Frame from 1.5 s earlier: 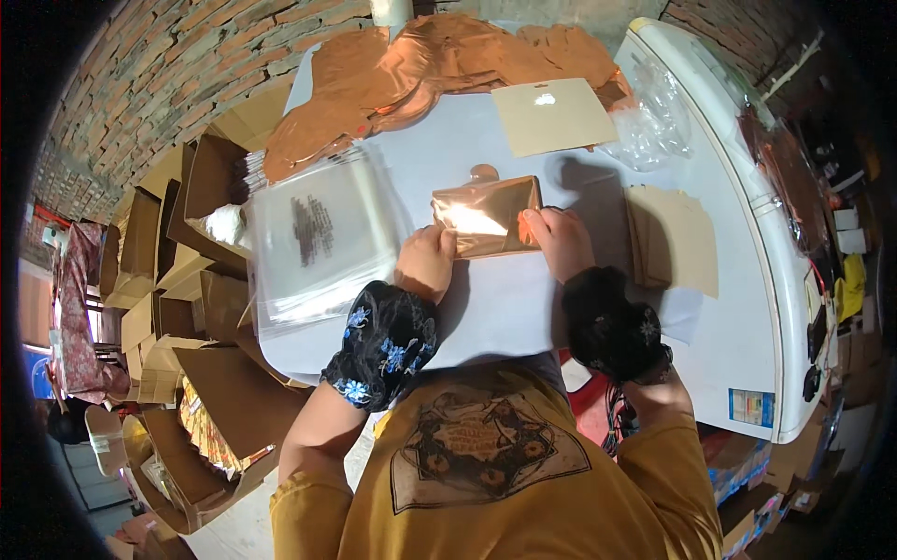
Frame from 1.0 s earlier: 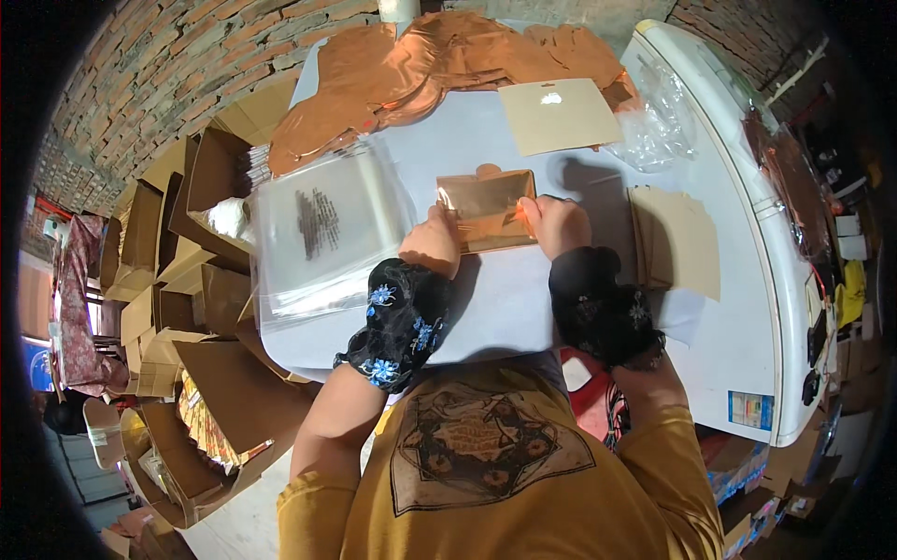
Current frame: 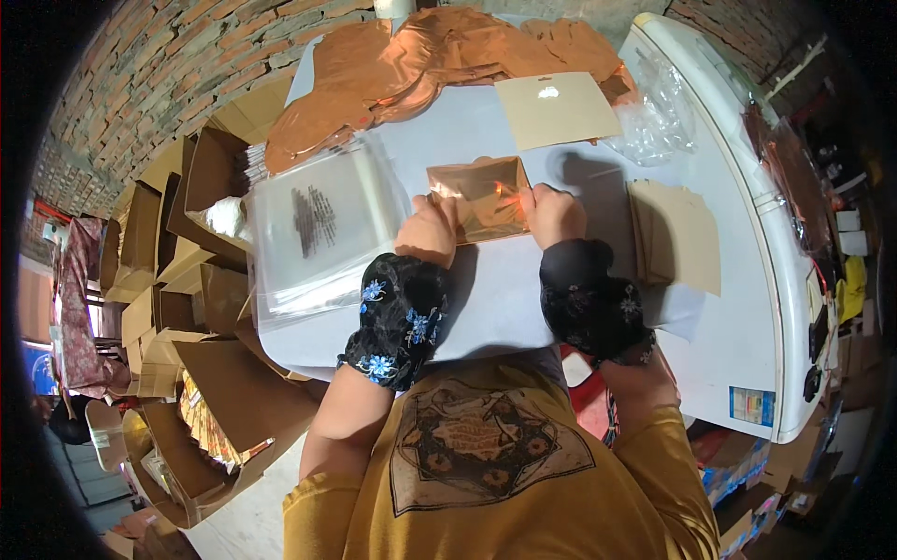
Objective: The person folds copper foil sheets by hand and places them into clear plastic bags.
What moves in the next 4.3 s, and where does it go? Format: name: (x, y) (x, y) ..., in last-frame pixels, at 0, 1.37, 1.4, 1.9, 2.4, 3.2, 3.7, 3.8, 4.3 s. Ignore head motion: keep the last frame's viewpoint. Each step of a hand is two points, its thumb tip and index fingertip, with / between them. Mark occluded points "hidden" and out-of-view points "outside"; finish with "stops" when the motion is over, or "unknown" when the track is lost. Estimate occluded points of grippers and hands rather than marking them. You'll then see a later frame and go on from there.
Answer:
left hand: (448, 197)/(425, 211) (495, 224)/(477, 181) (495, 224)/(478, 181) (491, 225)/(478, 184) (475, 195)/(467, 162) (475, 199)/(470, 164) (473, 199)/(469, 162) stops
right hand: (522, 187)/(535, 202) (521, 191)/(535, 205) (522, 192)/(535, 206) (493, 211)/(496, 172) (493, 210)/(495, 175) (497, 185)/(491, 154) (486, 194)/(487, 159) (486, 195)/(486, 159) (490, 176)/(485, 160)

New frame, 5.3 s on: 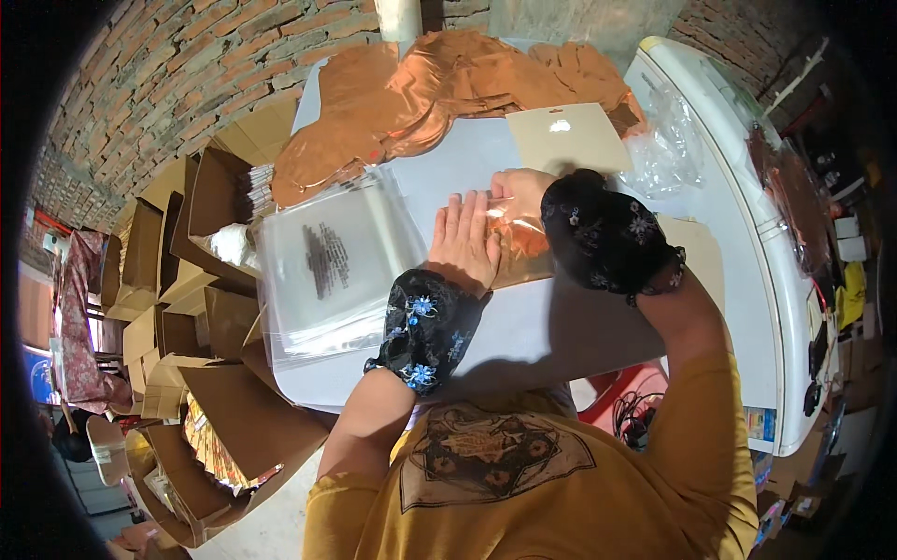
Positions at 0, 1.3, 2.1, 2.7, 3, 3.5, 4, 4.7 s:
folded copper foil sheet: (502, 241) (509, 257) (638, 303) (625, 304) (592, 293) (561, 272) (559, 251) (565, 251)
right hand: (504, 219)/(499, 196) (523, 232)/(527, 228) (672, 314)/(668, 302) (653, 310)/(646, 305) (624, 297)/(616, 292) (599, 284)/(587, 266) (584, 271)/(575, 256) (588, 271)/(583, 257)

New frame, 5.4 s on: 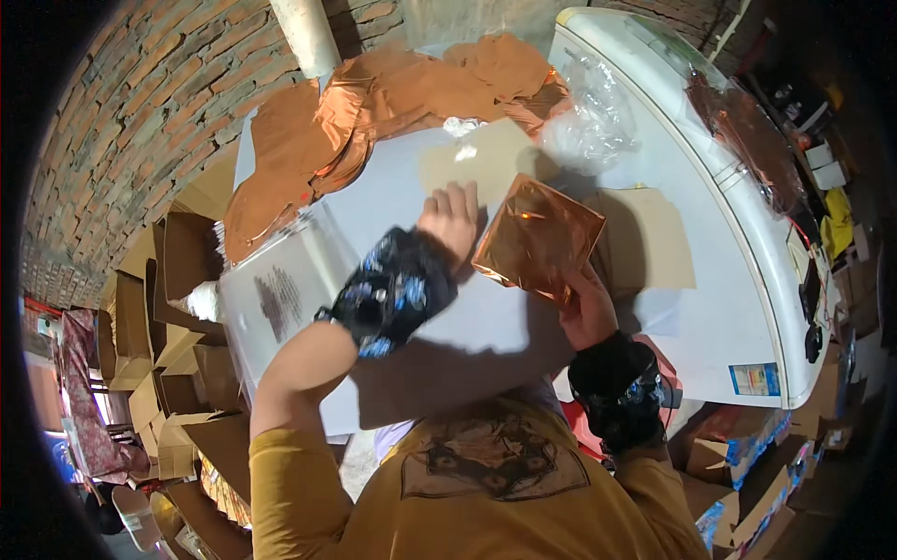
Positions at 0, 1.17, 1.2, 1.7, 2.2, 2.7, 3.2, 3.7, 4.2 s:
folded copper foil sheet: (538, 239) (508, 264) (507, 265) (506, 267) (510, 267) (503, 269) (503, 271) (491, 272) (483, 272)
beige backing card with hang slot: (479, 165) (474, 279) stops
left hand: (469, 219)/(465, 190) (436, 299)/(440, 271) (439, 291)/(445, 261) (450, 292)/(474, 270) (446, 292)/(473, 272) (466, 305)/(474, 277) (488, 327)/(483, 270) (489, 330)/(497, 280) (489, 332)/(498, 285)
right hand: (566, 263)/(561, 246) (520, 286)/(528, 271) (519, 286)/(526, 271) (518, 286)/(523, 273) (525, 288)/(524, 274) (517, 294)/(521, 287) (512, 298)/(514, 291) (520, 298)/(512, 299) (519, 304)/(520, 262)

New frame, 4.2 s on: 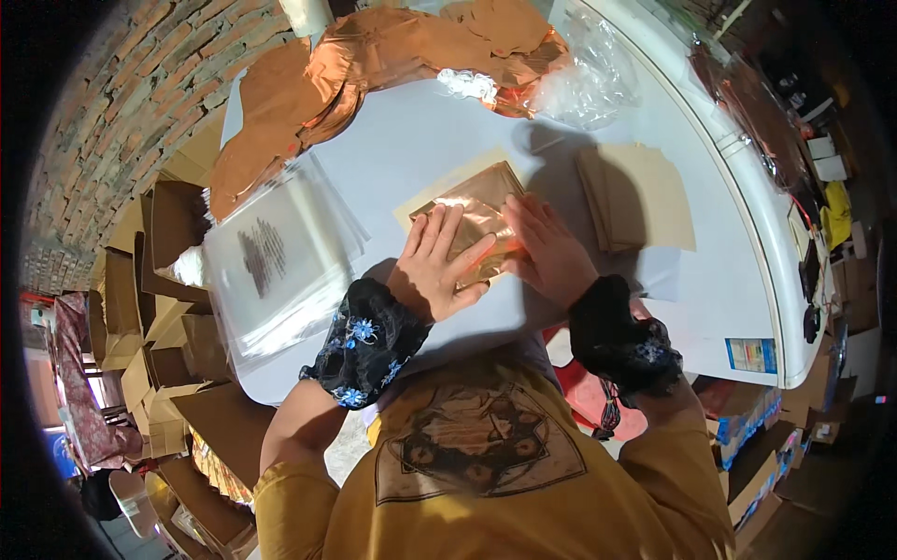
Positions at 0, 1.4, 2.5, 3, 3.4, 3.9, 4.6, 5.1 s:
left hand: (481, 286)/(491, 236) (489, 291)/(490, 236) (455, 321)/(460, 271) (482, 316)/(482, 273) (485, 284)/(482, 254) (479, 283)/(483, 270) (478, 261)/(471, 241) (464, 267)/(472, 257)
right hand: (512, 256)/(515, 212) (501, 173)/(500, 162) (482, 222)/(464, 186) stops

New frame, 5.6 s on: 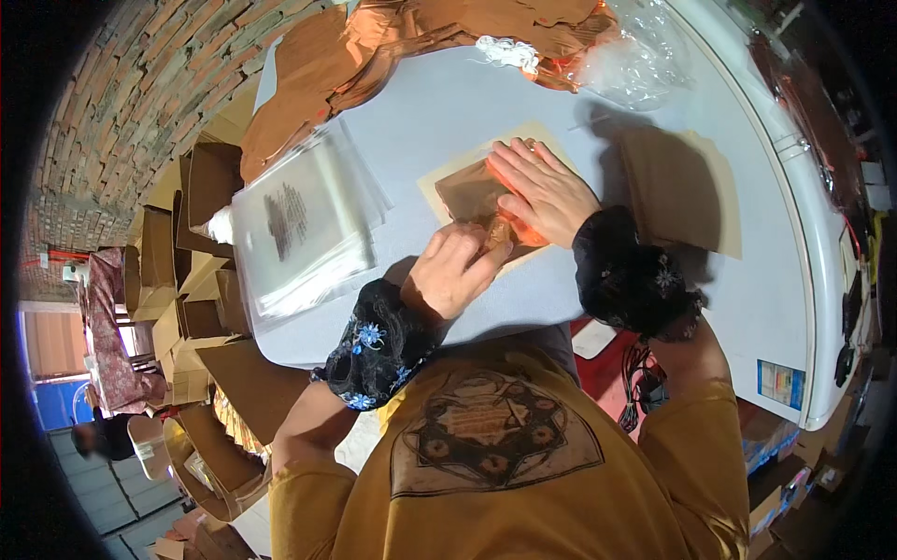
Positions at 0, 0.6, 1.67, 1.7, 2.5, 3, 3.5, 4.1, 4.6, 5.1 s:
folded copper foil sheet: (493, 207) (493, 211) (507, 202) (506, 201) (518, 196) (523, 198) (524, 198) (538, 193) (526, 193) (538, 196)
beige backing card with hang slot: (498, 200) (498, 200) (498, 200) (498, 200) (509, 194) (511, 196) (511, 196) (530, 197) (517, 202) (528, 202)
left hand: (489, 271)/(501, 246) (491, 257)/(494, 238) (521, 256)/(483, 181) (520, 257)/(481, 181) (520, 257)/(485, 181) (518, 248)/(488, 177) (519, 248)/(487, 177) (434, 196)/(442, 189) (478, 215)/(475, 204) (334, 214)/(294, 204)
right hand: (505, 200)/(495, 154) (509, 220)/(496, 154) (567, 166)/(573, 137) (570, 170)/(577, 143) (582, 154)/(574, 165) (545, 221)/(553, 199) (549, 215)/(550, 203) (569, 217)/(569, 206) (561, 222)/(560, 214) (571, 219)/(572, 208)

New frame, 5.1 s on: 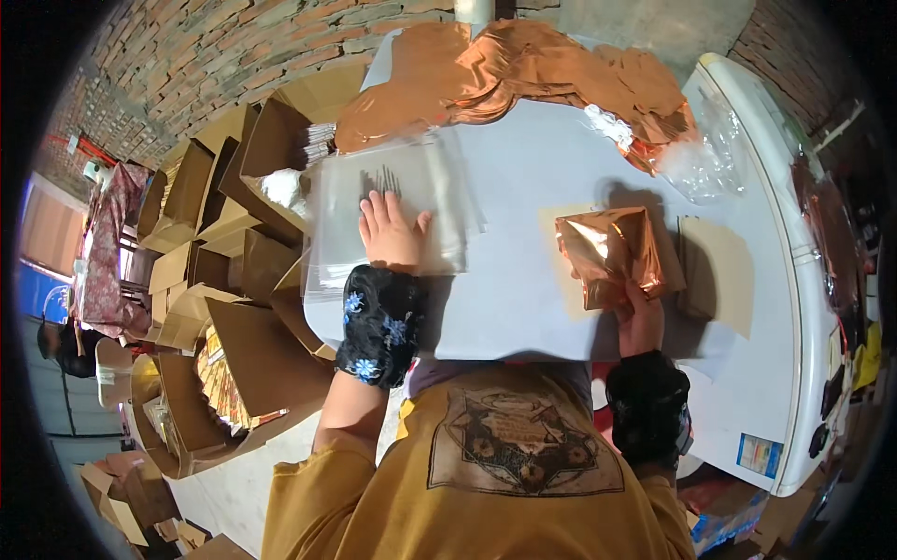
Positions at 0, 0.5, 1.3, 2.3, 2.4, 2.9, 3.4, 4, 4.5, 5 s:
folded copper foil sheet: (610, 255) (649, 272) (685, 312) (592, 369) (592, 371) (585, 377) (602, 338) (602, 342) (600, 341) (610, 332)
beige backing card with hang slot: (610, 256) (647, 271) (680, 307) (585, 366) (585, 369) (577, 377) (601, 342) (604, 340) (603, 340) (610, 333)
clear plastic bag with printed text: (390, 200) (495, 211) (565, 254) (565, 244) (567, 244) (566, 243) (565, 242) (566, 240) (566, 238) (578, 233)
left hand: (427, 212)/(391, 188) (468, 231)/(463, 205) (554, 310)/(560, 289) (562, 280)/(556, 273) (564, 279)/(557, 273) (564, 274)/(555, 270) (560, 293)/(558, 283) (559, 308)/(562, 284) (558, 292)/(566, 277) (543, 295)/(546, 285)
right hand: (632, 280)/(634, 271) (671, 304)/(671, 289) (705, 346)/(696, 335) (626, 392)/(615, 382) (623, 392)/(612, 382) (619, 394)/(607, 384) (628, 361)/(618, 353) (629, 364)/(620, 358) (631, 360)/(621, 356) (636, 352)/(628, 346)

